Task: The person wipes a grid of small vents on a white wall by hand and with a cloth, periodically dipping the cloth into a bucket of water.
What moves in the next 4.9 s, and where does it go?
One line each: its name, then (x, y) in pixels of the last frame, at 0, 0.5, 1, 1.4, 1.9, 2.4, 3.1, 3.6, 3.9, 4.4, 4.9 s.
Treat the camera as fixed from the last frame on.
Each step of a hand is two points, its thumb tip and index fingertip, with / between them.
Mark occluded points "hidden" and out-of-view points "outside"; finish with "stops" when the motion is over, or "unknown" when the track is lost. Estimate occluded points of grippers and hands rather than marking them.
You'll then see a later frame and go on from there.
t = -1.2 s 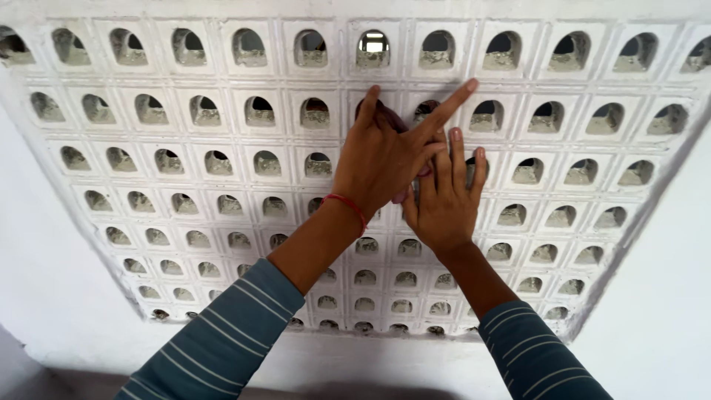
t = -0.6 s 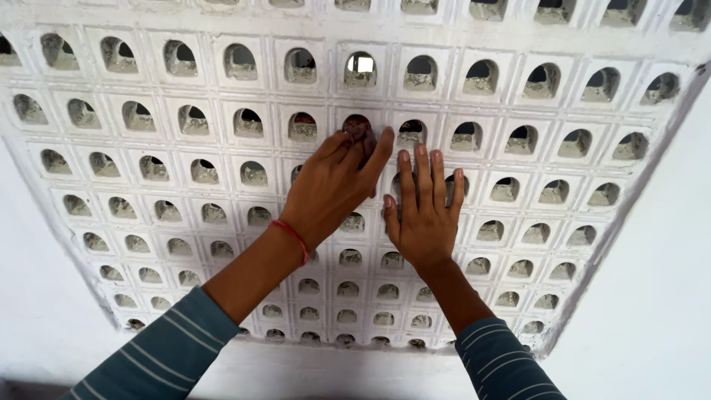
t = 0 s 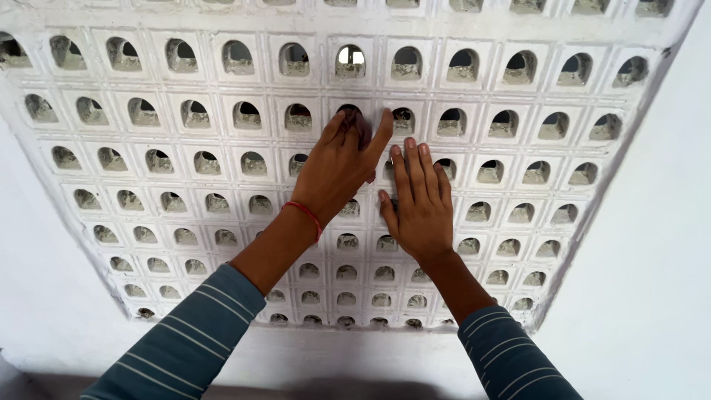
mauve cleaning cloth: (355, 129) (377, 159) (396, 135) (393, 134) (392, 169) (418, 140) (411, 147) (496, 87) (466, 87) (479, 89) (475, 98)
left hand: (368, 160)/(386, 108) (380, 138)/(375, 110) (402, 145)/(402, 118) (338, 133)/(343, 99) (336, 132)/(347, 94) (331, 131)/(350, 92) stops
right hand: (384, 190)/(398, 148) (398, 209)/(409, 171) (409, 157)/(412, 118) (400, 142)/(414, 131) (399, 179)/(407, 146) (379, 159)/(387, 115) (409, 165)/(408, 123) (515, 91)/(518, 62) (466, 92)/(472, 72) (474, 58)/(482, 53) (479, 60)/(484, 56)

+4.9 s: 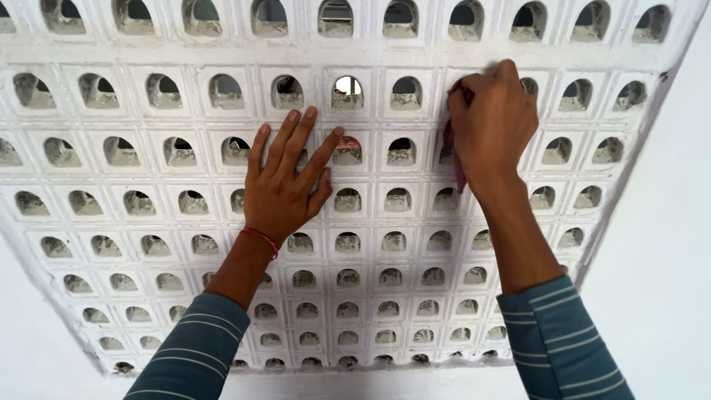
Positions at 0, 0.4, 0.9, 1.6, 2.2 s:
mauve cleaning cloth: (459, 128) (465, 140) (461, 147) (427, 168) (438, 200)
right hand: (460, 92)/(464, 88) (460, 101)/(464, 92) (460, 102)/(464, 91) (434, 143)/(436, 135) (445, 171)/(455, 164)

